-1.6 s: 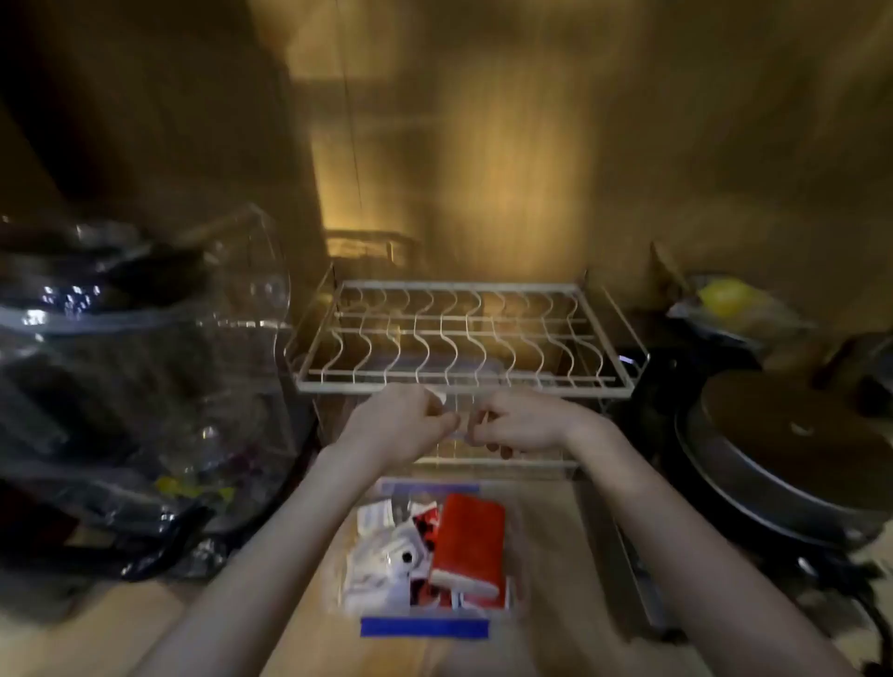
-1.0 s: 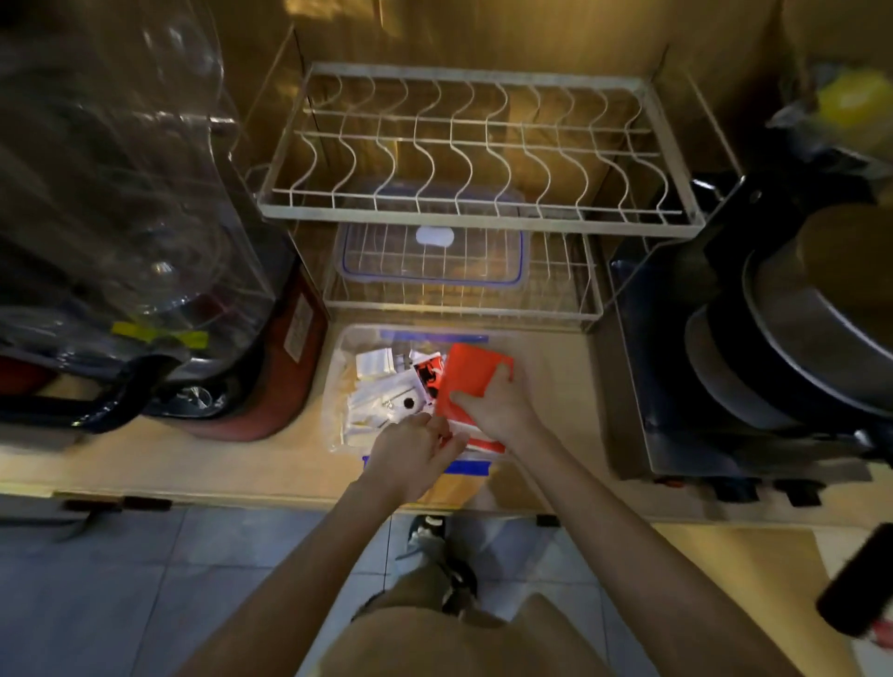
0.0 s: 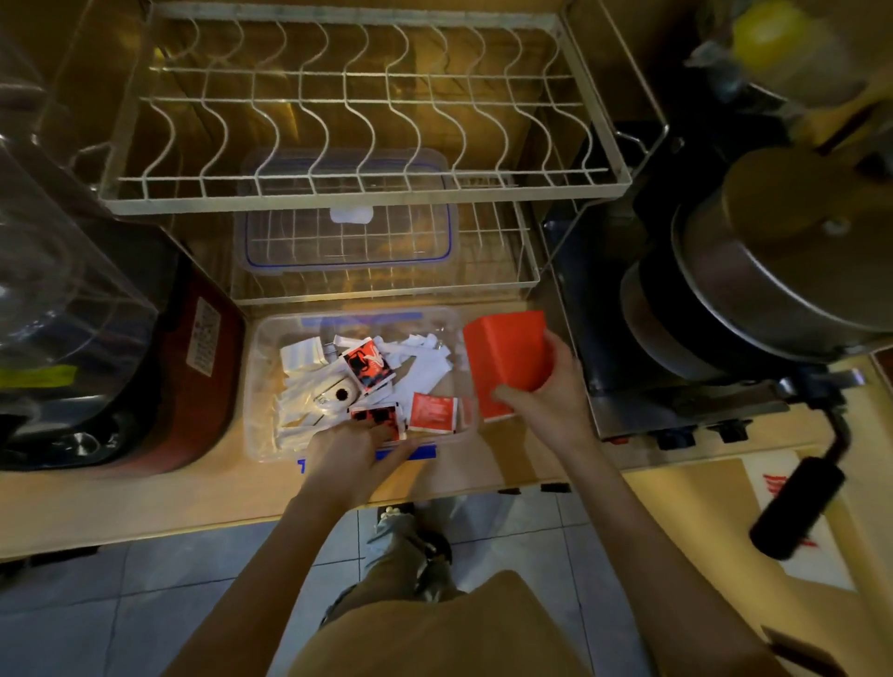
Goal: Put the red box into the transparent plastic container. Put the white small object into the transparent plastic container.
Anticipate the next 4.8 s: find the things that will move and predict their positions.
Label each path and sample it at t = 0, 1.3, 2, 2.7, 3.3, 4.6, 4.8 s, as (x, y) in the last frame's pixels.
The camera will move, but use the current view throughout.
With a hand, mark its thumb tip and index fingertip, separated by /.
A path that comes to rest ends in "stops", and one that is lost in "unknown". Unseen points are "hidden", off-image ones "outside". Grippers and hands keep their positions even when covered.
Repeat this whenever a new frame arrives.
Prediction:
white round device with black dot: (338, 394) (339, 400) (379, 365) (526, 381) hidden (522, 383) (522, 383)
small white charger: (303, 355) (310, 356) (414, 350) (514, 344) (504, 345) stops
left hand: (421, 438)/(399, 432) (300, 395)/(310, 347) (305, 383)/(311, 343) (506, 350)/(509, 326) (438, 364)/(447, 358) (374, 381)/(371, 363) (373, 382)/(373, 361)
right hand: (491, 392)/(543, 329) (321, 417)/(334, 372) (358, 382)/(379, 336) (504, 386)/(537, 361) (471, 363)/(473, 349) (405, 337)/(405, 341) (379, 370)/(375, 357)

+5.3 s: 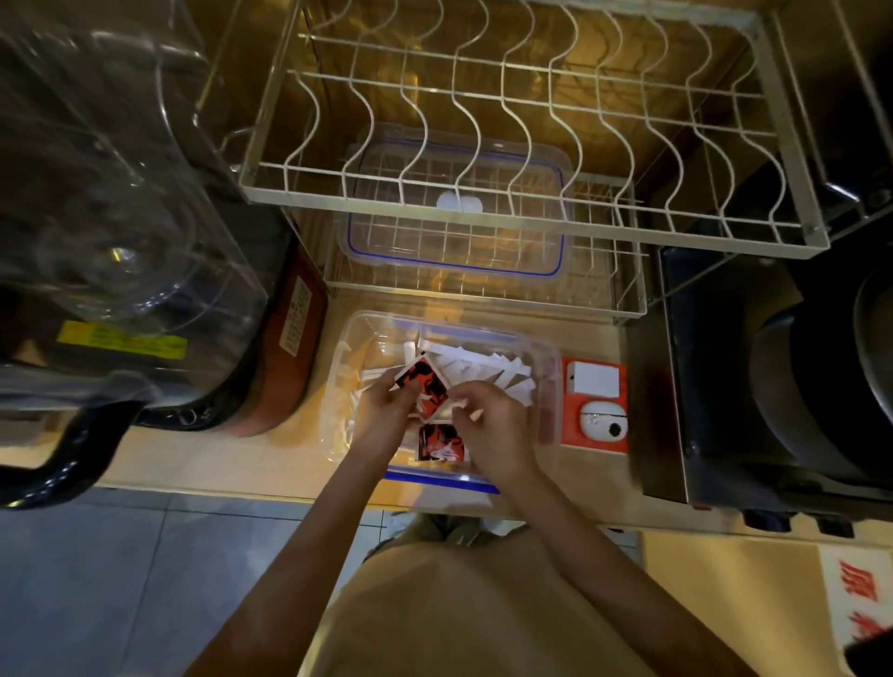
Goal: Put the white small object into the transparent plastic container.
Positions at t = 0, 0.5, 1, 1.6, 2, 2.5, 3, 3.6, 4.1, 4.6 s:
bunch of red and black sachets: (423, 387) (418, 404) (442, 392) (465, 396) (453, 402) (499, 385) (542, 392) (528, 420) (512, 442) (521, 442)
left hand: (416, 382)/(419, 372) (411, 386)/(407, 364) (419, 390)/(421, 372) (458, 394)/(460, 372) (445, 402)/(447, 379) (461, 401)/(464, 378) (495, 445)/(495, 442) (506, 403)/(526, 397) (504, 429)/(499, 427) (515, 434)/(504, 440)
right hand: (457, 406)/(445, 390) (441, 443)/(437, 412) (458, 391)/(461, 380) (475, 399)/(469, 382) (469, 406)/(459, 387) (510, 381)/(503, 364) (549, 398)/(537, 381) (533, 407)/(525, 387) (557, 419)/(559, 410) (556, 424)/(560, 406)

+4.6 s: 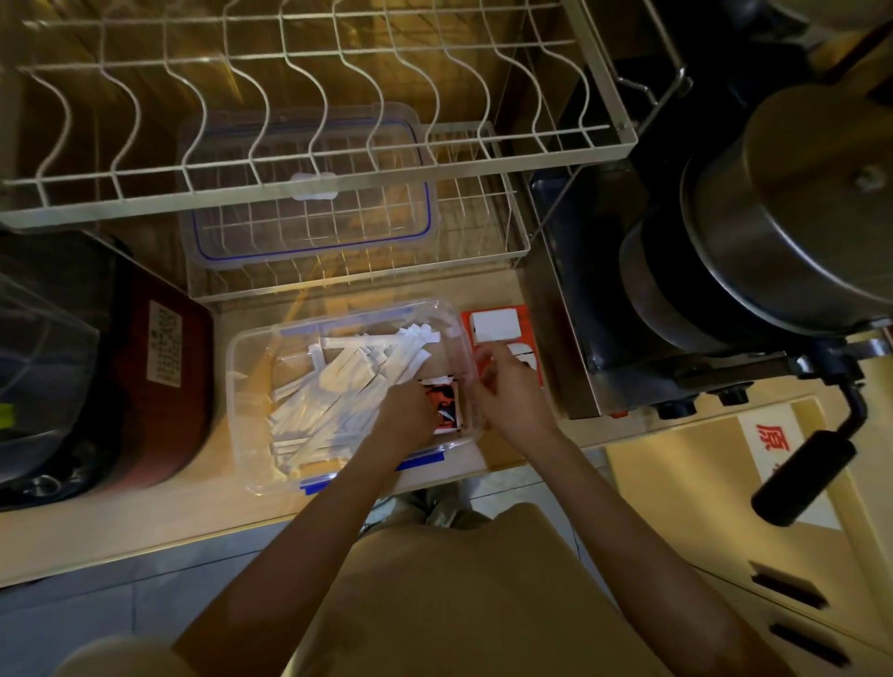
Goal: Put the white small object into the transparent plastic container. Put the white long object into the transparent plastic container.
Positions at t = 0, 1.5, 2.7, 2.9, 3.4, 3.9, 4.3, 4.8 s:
left hand: (436, 399)/(430, 408) (402, 388)/(397, 367) (323, 394)/(313, 366) (348, 391)/(322, 352) (376, 416)/(353, 344) (363, 395)/(356, 340) (362, 417)/(355, 358) (359, 384)/(352, 353)
right hand: (466, 378)/(467, 360) (440, 343)/(427, 333) (362, 404)/(346, 397) (388, 395)/(379, 408) (367, 396)/(352, 394) (369, 447)/(376, 432) (378, 388)/(381, 375) (372, 397)/(362, 398)

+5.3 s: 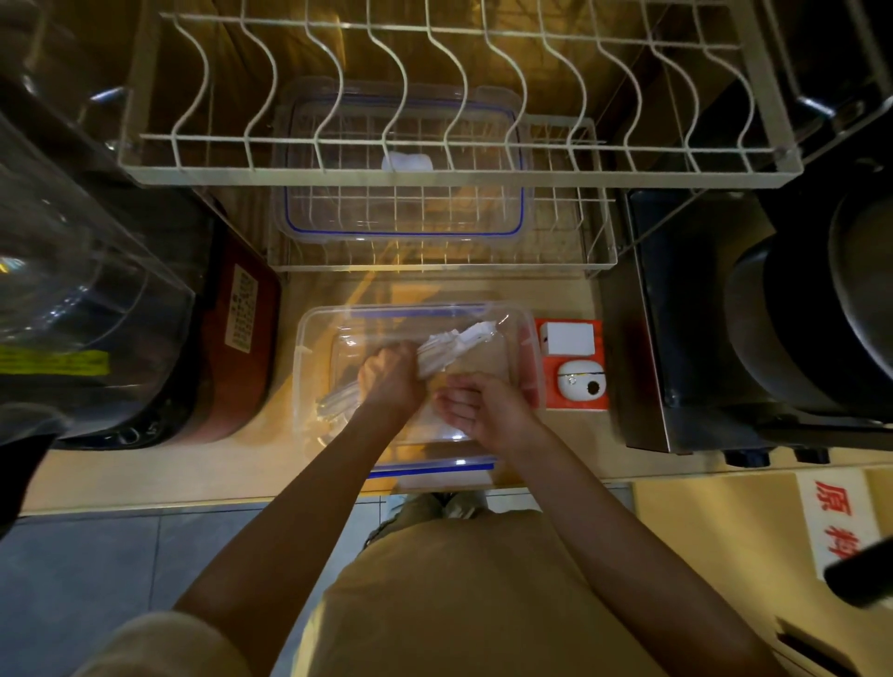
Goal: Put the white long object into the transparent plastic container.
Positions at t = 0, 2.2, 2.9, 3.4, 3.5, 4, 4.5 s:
bundle of white wrapped straws: (410, 367) (413, 368) (407, 374) (398, 422) (396, 424) (398, 431) (402, 430)
left hand: (425, 374)/(422, 348) (444, 385)/(424, 353) (410, 387)/(414, 359) (386, 429)/(399, 393) (394, 430)/(401, 390) (411, 415)/(398, 382) (407, 413)/(395, 404)
right hand: (450, 383)/(440, 385) (384, 374)/(385, 334) (396, 375)/(426, 311) (415, 419)/(396, 391) (414, 422)/(397, 395) (464, 368)/(445, 386) (446, 362)/(445, 401)

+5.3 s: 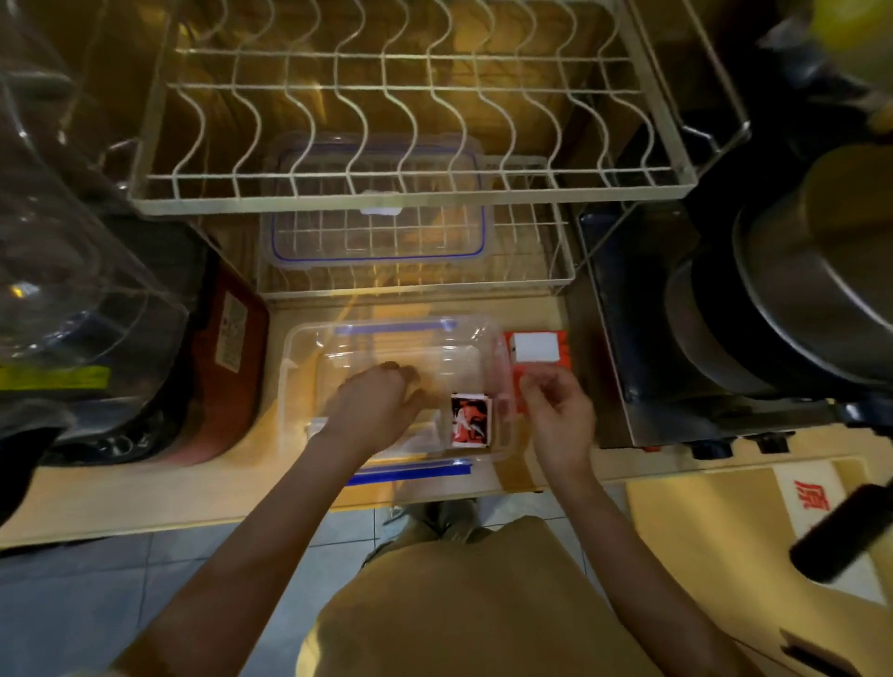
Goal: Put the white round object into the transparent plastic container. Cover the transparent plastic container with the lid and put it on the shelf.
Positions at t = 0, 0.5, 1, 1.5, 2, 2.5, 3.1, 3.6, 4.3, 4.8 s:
red box: (539, 368) (539, 368) (539, 368) (539, 368) (539, 368) (539, 368) (539, 368) (539, 368) (543, 370) (547, 317)
white round device with black dot: (553, 386) (556, 387) (554, 384) (540, 350) (445, 360) (451, 357) (466, 354) stops
small white charger: (536, 346) (550, 342) (553, 338) (461, 340) (413, 366) (420, 363) (434, 359) stops
left hand: (425, 389)/(418, 381) (574, 346)/(539, 332) (577, 343)/(538, 330) (476, 369)/(446, 304) (430, 384)/(420, 338) (419, 383)/(411, 345) (433, 379)/(429, 349) (495, 329)/(488, 337) (551, 341)/(537, 329) (541, 273)/(519, 252)
right hand: (523, 380)/(519, 374) (528, 386)/(572, 371) (533, 385)/(565, 377) (523, 353)/(552, 346) (432, 364)/(455, 344) (442, 362)/(471, 346) (448, 382)/(465, 342) (529, 353)/(519, 341) (574, 397)/(561, 390) (583, 334)/(566, 321)

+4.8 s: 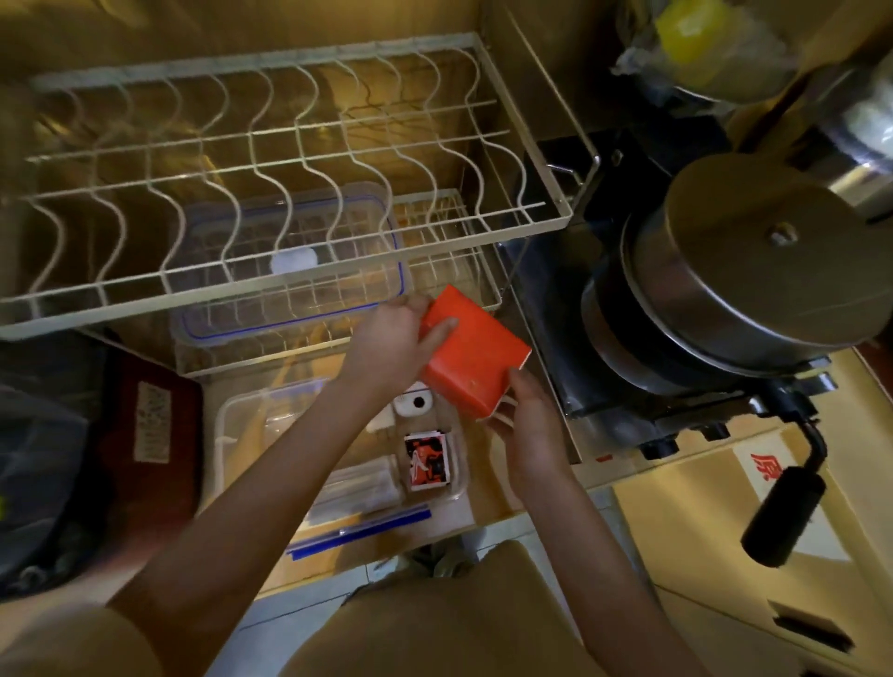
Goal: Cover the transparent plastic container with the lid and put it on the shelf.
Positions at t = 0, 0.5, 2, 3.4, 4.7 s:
red box: (472, 352) (311, 429) (304, 440) stops
clear lid with blue seal: (293, 261) (293, 261) (296, 264) (356, 452) (344, 447)
left hand: (455, 312)/(434, 293) (266, 427)/(259, 433) (265, 347)/(263, 297) (228, 479)/(218, 450) (227, 461)/(210, 452)
right hand: (507, 365)/(491, 353) (343, 420)/(332, 403) (401, 334)/(370, 275) (459, 407)/(465, 365) (406, 384)/(410, 350)

